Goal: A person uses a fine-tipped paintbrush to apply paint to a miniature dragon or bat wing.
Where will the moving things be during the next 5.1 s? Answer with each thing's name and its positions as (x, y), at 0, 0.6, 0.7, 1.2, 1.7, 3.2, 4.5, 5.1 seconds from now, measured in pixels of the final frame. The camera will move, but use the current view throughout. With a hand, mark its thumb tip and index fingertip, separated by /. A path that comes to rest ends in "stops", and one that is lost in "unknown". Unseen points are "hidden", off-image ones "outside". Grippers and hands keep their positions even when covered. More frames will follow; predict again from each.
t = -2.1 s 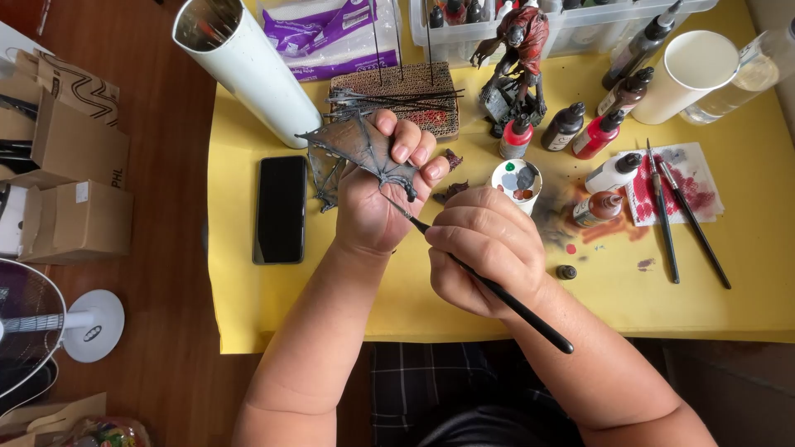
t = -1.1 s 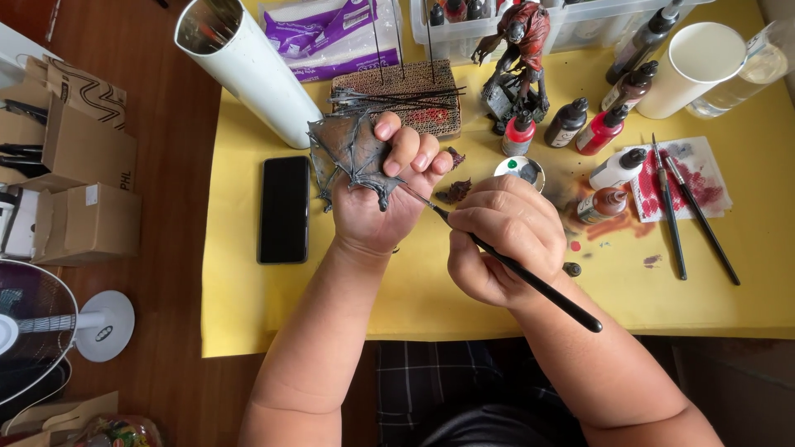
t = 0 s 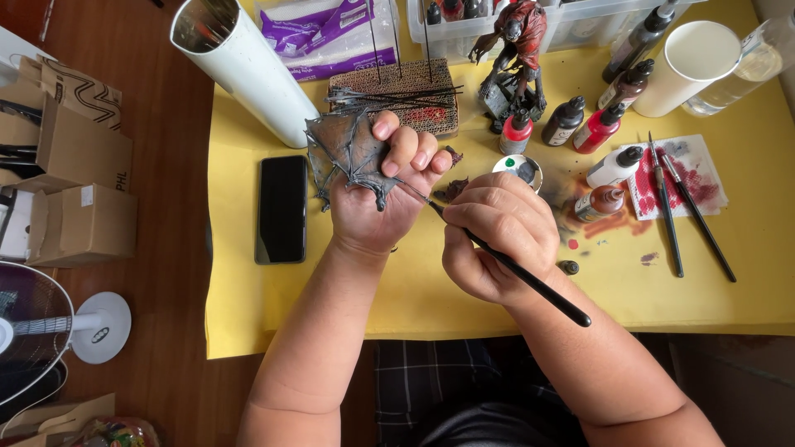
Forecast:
black fine-tipped paintbrush: (492, 252) (488, 252) (486, 251) (495, 268) (488, 271) (529, 198) (545, 186) (495, 208)
grey-brown miniature bat wing: (350, 150) (351, 152) (350, 151) (346, 154) (349, 154) (372, 225) (385, 226) (348, 187)
left hand: (358, 193)/(377, 134) (358, 194)/(378, 135) (358, 193)/(378, 134) (340, 195)/(374, 143) (341, 178)/(377, 147) (402, 215)/(415, 221) (412, 212)/(425, 219) (344, 156)/(370, 165)
right hand: (458, 211)/(444, 219) (456, 209)/(440, 220) (455, 210)/(438, 220) (464, 228)/(444, 237) (456, 230)/(437, 239) (492, 197)/(483, 186) (529, 184)/(508, 178) (438, 206)/(457, 197)

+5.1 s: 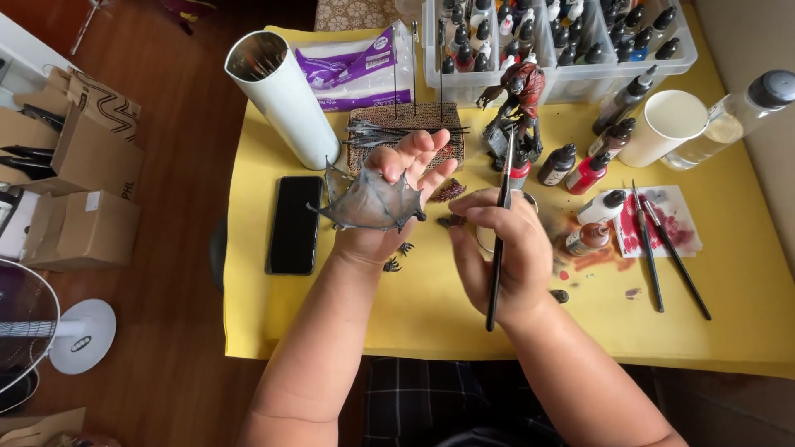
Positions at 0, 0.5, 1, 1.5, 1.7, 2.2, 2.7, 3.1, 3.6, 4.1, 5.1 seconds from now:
black fine-tipped paintbrush: (501, 230) (503, 223) (567, 223) (600, 230) (654, 260) (635, 226) (646, 223) (645, 215) (653, 217) (587, 258) (552, 247)
grey-brown miniature bat wing: (371, 204) (377, 240) (442, 197) (418, 164) (427, 163) (438, 169) (440, 171) (441, 171) (439, 171) (452, 194) (455, 197)
left hand: (371, 177)/(392, 186) (401, 216)/(404, 217) (426, 222)/(431, 175) (416, 182)/(411, 164) (433, 181)/(423, 172) (439, 184)/(436, 186) (440, 185)/(439, 186) (442, 185)/(441, 186) (434, 186)/(429, 187) (435, 193)/(438, 187) (442, 197)/(446, 188)
right hand: (450, 226)/(468, 218) (431, 241)/(490, 203) (487, 224)/(576, 202) (597, 226)/(577, 205) (622, 234)/(616, 212) (592, 216)/(580, 215) (603, 210)/(588, 214) (607, 203)/(594, 208) (616, 206)/(600, 210) (560, 242)/(564, 228) (528, 233)/(531, 223)

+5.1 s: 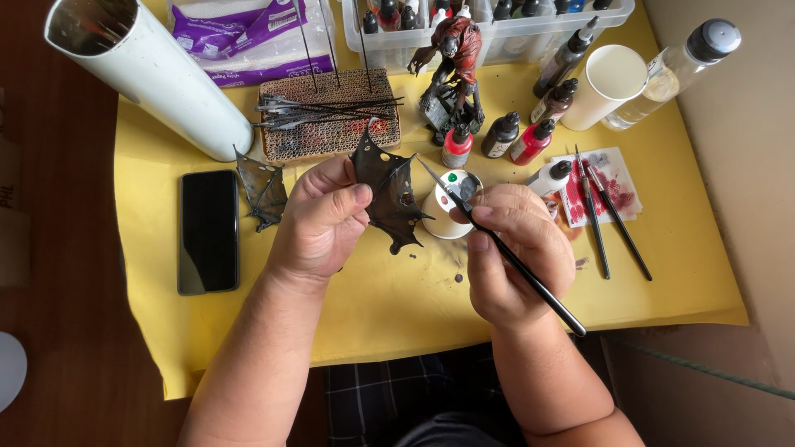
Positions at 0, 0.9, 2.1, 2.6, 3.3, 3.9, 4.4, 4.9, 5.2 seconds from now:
black fine-tipped paintbrush: (502, 247) (508, 248) (502, 249) (504, 249) (510, 253) (508, 252) (544, 260) (518, 278) (512, 272)
grey-brown miniature bat wing: (389, 191) (389, 191) (400, 238) (400, 239) (399, 241) (397, 242) (377, 205) (370, 177) (370, 177)
left hand: (373, 192)/(377, 181) (375, 193)/(377, 184) (392, 256)/(395, 232) (390, 254)/(392, 232) (391, 260)/(394, 235) (390, 260)/(392, 236) (362, 211)/(370, 185) (345, 175)/(357, 161) (346, 172)/(355, 162)
right hand: (474, 233)/(476, 219) (482, 229)/(483, 215) (472, 237)/(478, 230) (475, 236)/(481, 229) (480, 242)/(487, 234) (481, 242)/(486, 234) (515, 250)/(518, 241) (485, 261)/(491, 255) (480, 253)/(485, 251)

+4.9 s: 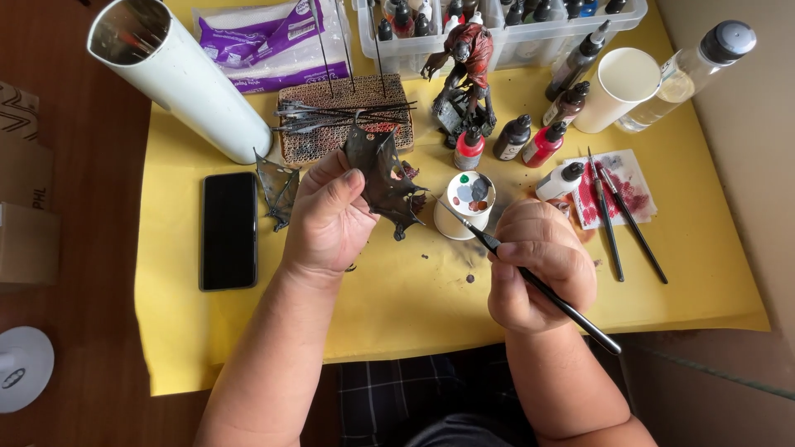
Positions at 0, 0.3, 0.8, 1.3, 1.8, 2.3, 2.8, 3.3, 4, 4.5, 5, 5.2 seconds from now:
black fine-tipped paintbrush: (528, 276) (523, 270) (524, 272) (521, 270) (520, 270) (531, 264) (504, 249) (504, 250) (504, 270) (505, 273) (516, 272) (481, 278)
grey-brown miniature bat wing: (384, 178) (384, 177) (383, 177) (384, 176) (383, 176) (384, 171) (382, 169) (382, 169) (380, 165) (380, 166) (378, 161) (377, 158)
left hand: (360, 176)/(371, 162) (361, 173)/(370, 163) (360, 173)/(370, 162) (361, 174)/(369, 162) (362, 171)/(369, 164) (359, 166)/(366, 153) (363, 159)/(367, 151) (363, 159)/(366, 153) (361, 153)/(357, 156) (361, 156)/(358, 156) (363, 154)/(356, 155) (358, 152)/(353, 161)
right hand: (495, 259)/(502, 254) (490, 251)/(496, 249) (492, 252)/(498, 251) (490, 249)/(495, 250) (487, 246)/(492, 247) (502, 242)/(504, 242) (478, 225)/(483, 228) (475, 223)/(482, 229) (478, 237)/(477, 249) (478, 242)/(478, 251) (489, 236)/(487, 248) (456, 247)/(453, 257)

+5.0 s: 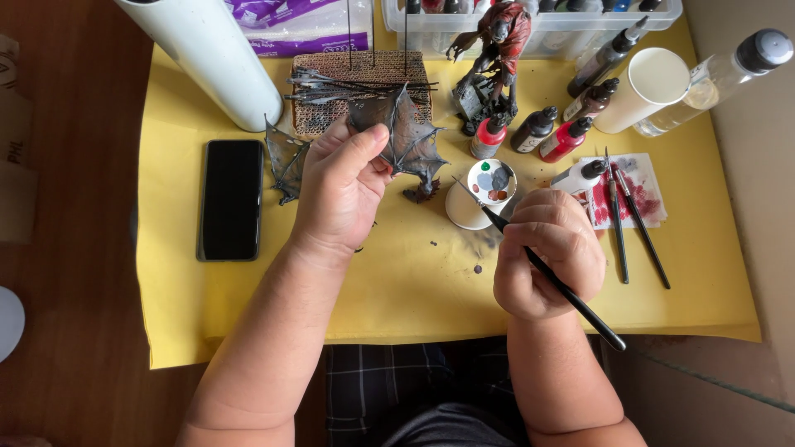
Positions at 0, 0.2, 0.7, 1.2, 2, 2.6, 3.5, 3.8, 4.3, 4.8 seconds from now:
black fine-tipped paintbrush: (538, 262) (503, 265) (467, 254) (468, 252) (470, 254) (518, 256) (561, 253) (569, 248) (561, 246) (564, 242)
grey-brown miniature bat wing: (404, 137) (401, 134) (403, 135) (404, 134) (403, 134) (389, 119) (343, 167) (349, 134) (348, 149) (355, 150)
left hand: (388, 128)/(381, 127) (382, 126)/(375, 135) (389, 124)/(379, 134) (393, 125)/(381, 137) (394, 125)/(383, 139) (389, 138)/(387, 144) (348, 181)/(363, 148) (344, 149)/(350, 112) (348, 153)/(341, 122) (332, 146)/(332, 124)
right hand: (513, 224)/(509, 236) (479, 232)/(474, 242) (437, 229)/(437, 228) (439, 226)/(440, 227) (443, 224)/(441, 231) (494, 228)/(495, 231) (544, 230)/(540, 221) (557, 225)/(549, 214) (543, 222)/(541, 213) (547, 218)/(545, 212)

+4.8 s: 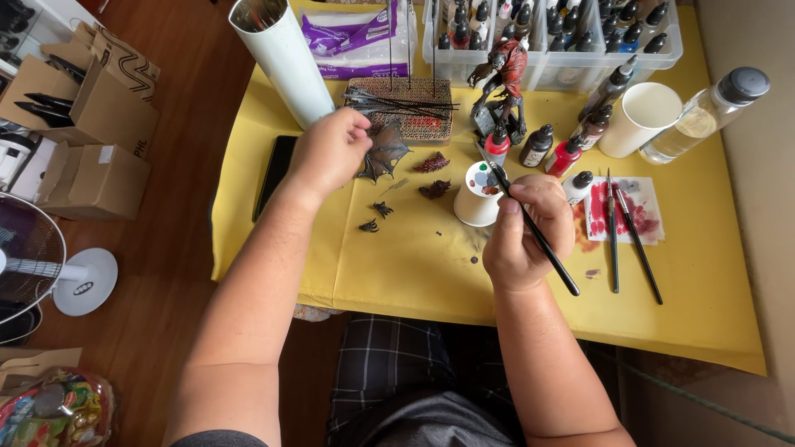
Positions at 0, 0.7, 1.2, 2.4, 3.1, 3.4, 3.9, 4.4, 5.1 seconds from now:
black fine-tipped paintbrush: (527, 220) (615, 208) (575, 171) (622, 212) (501, 251) (487, 247) (479, 242) (478, 243) (493, 233)
grey-brown miniature bat wing: (332, 164) (332, 164) (338, 168) (419, 135) (420, 153) stops
left hand: (365, 144)/(368, 127) (321, 144)/(310, 134) (325, 144)/(320, 140) (391, 113)/(380, 107) (396, 135)/(393, 113) (396, 134)/(395, 114) (398, 136)/(399, 117) stops
right hand: (511, 197)/(515, 195) (591, 194)/(576, 187) (554, 164)/(547, 172) (594, 193)/(587, 185) (474, 230)/(477, 227) (462, 226)/(467, 222) (453, 222)/(458, 218) (452, 223)/(459, 218) (471, 214)/(475, 212)

